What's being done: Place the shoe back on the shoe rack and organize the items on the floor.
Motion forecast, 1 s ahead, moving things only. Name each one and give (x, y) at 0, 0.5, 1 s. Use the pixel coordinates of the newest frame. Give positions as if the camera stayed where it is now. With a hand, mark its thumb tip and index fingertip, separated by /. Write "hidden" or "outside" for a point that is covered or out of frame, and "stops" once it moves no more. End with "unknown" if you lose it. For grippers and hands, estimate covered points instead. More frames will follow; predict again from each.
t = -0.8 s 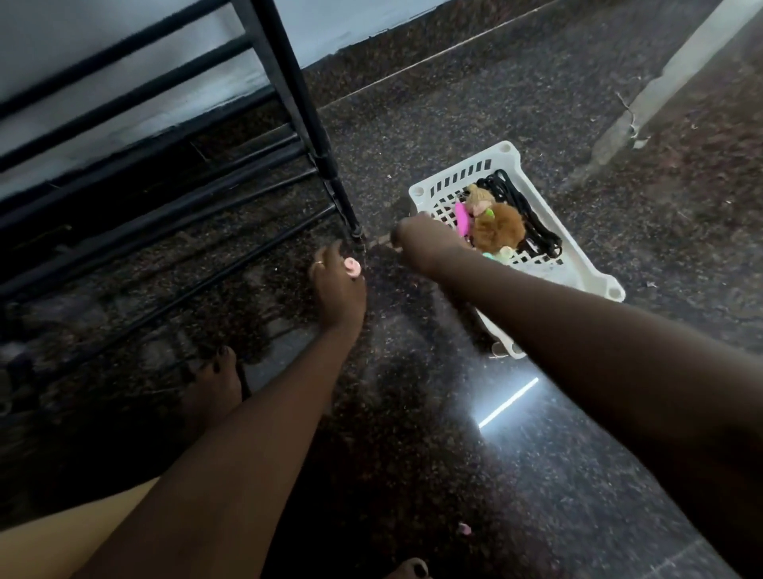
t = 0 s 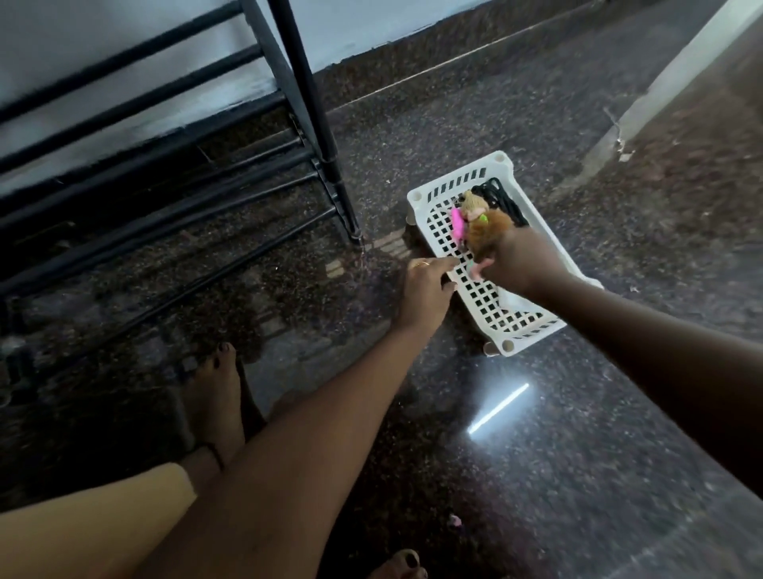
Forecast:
left hand: (451, 284)/(452, 258) (452, 280)/(450, 267) (432, 268)/(432, 259)
right hand: (479, 266)/(479, 255) (483, 285)/(474, 264) (485, 283)/(487, 254)

